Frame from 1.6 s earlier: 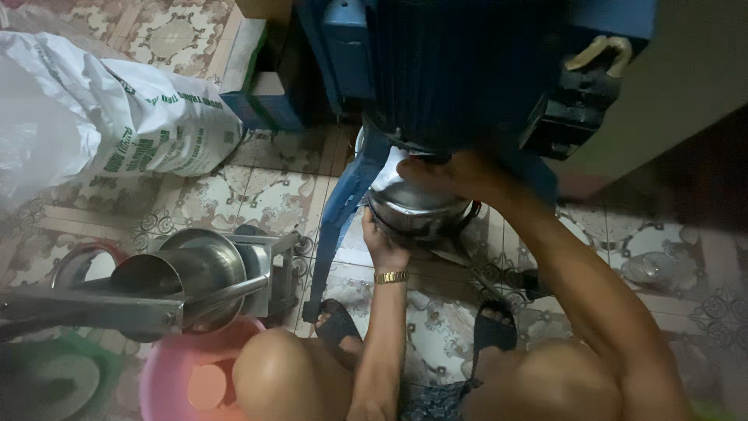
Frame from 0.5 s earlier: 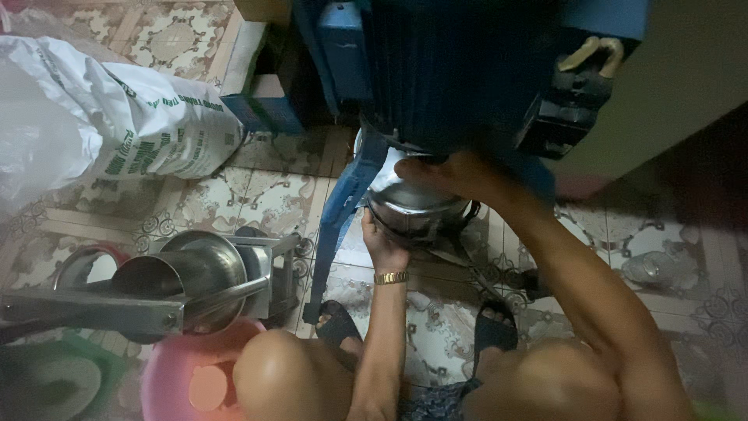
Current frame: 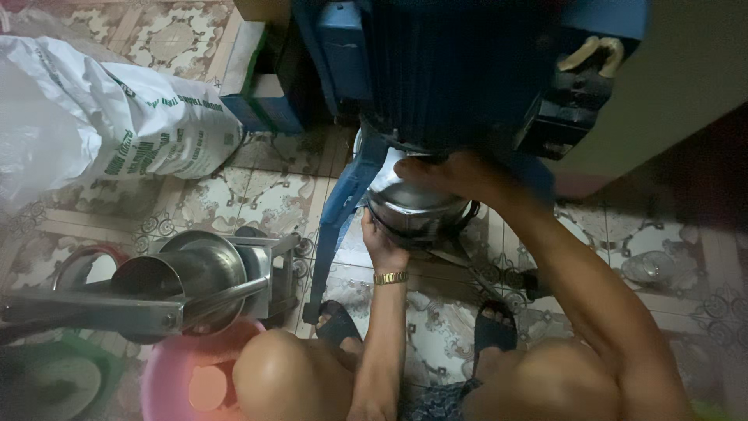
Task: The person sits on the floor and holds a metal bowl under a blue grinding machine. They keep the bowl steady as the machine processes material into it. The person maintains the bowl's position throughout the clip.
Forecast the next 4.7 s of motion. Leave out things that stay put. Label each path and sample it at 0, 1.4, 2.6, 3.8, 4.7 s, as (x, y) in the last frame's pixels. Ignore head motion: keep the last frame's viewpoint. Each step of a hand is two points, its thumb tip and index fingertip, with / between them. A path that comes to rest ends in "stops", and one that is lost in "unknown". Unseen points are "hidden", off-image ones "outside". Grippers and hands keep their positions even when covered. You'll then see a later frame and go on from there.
right hand: (405, 178)/(398, 151) (394, 171)/(393, 148) (414, 187)/(416, 168) (409, 181)/(402, 172) (407, 179)/(410, 163)

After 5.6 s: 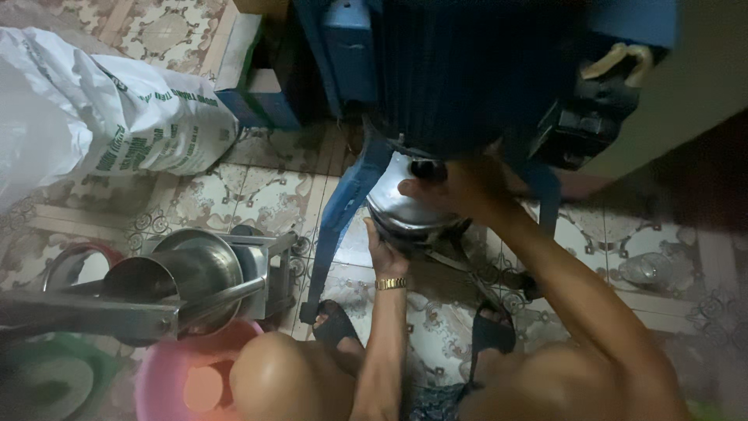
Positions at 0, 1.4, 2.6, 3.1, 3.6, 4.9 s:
right hand: (402, 189)/(421, 178) (415, 188)/(407, 165) (405, 187)/(417, 174) (408, 183)/(410, 161) (407, 183)/(408, 153) (400, 181)/(410, 162)

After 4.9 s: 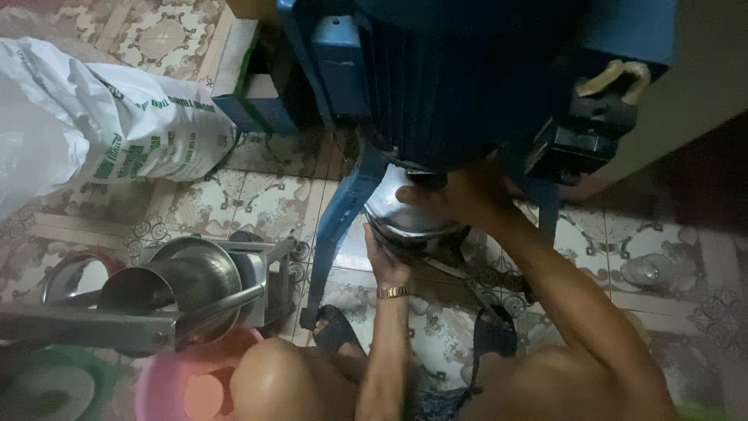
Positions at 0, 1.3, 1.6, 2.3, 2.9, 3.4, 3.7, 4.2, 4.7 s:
right hand: (397, 191)/(407, 171) (406, 191)/(419, 186) (406, 195)/(416, 192) (403, 194)/(405, 173) (402, 200)/(411, 158) (410, 196)/(413, 151) (416, 194)/(413, 156) (414, 195)/(406, 177) (400, 193)/(411, 159)

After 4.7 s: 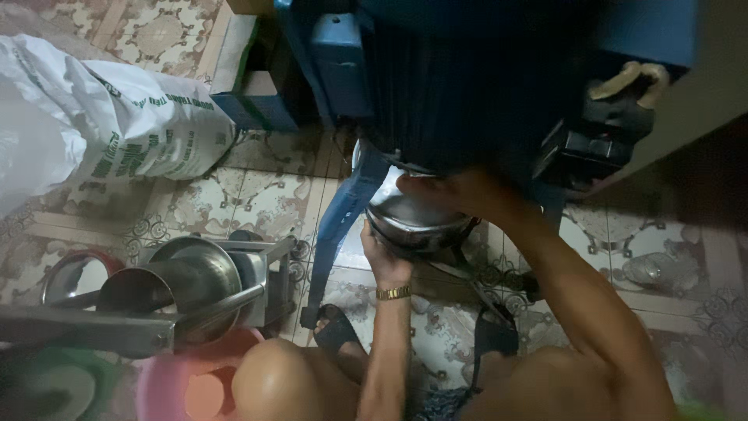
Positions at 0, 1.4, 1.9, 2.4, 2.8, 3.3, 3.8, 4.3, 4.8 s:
right hand: (402, 193)/(413, 158) (403, 194)/(417, 174) (413, 190)/(406, 179) (435, 189)/(415, 174) (432, 191)/(427, 158) (431, 192)/(436, 162) (415, 193)/(419, 187) (406, 192)/(411, 179) (413, 192)/(417, 169)

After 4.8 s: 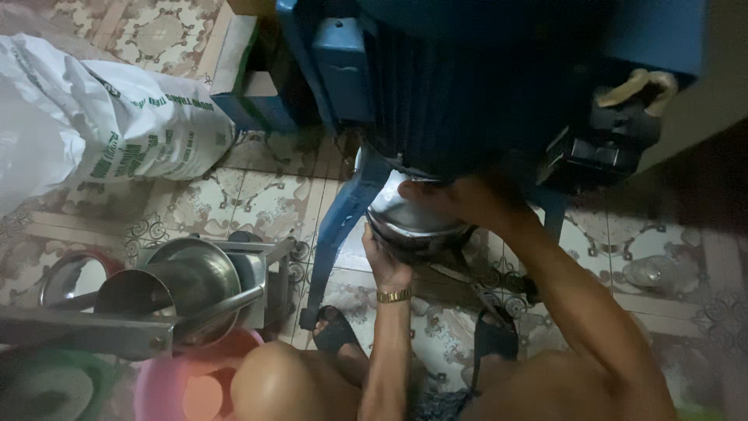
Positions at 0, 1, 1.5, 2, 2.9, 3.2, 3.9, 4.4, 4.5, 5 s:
right hand: (415, 195)/(418, 172) (405, 204)/(420, 162) (417, 200)/(421, 181) (416, 198)/(411, 183) (405, 209)/(406, 176) (411, 205)/(414, 175) (413, 202)/(420, 177) (409, 200)/(422, 185) (406, 195)/(421, 178) (410, 191)/(422, 175)

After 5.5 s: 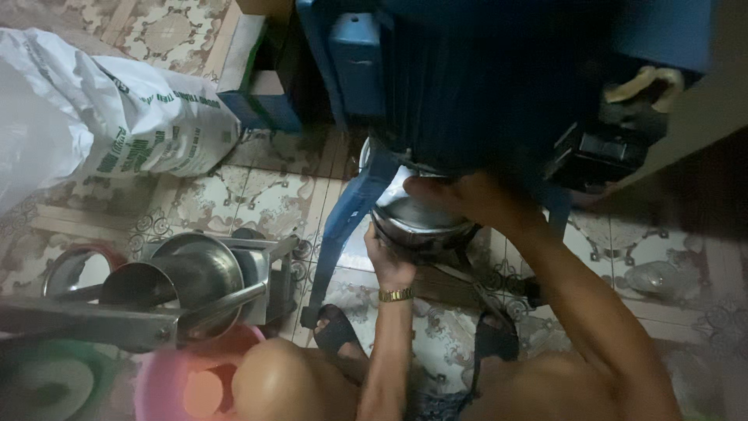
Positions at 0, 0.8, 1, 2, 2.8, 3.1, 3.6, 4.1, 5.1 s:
right hand: (418, 201)/(421, 164) (413, 196)/(426, 190) (417, 184)/(434, 189) (431, 199)/(426, 191) (420, 207)/(434, 159) (415, 199)/(427, 156) (419, 188)/(422, 159) (427, 188)/(420, 181) (420, 191)/(422, 182)

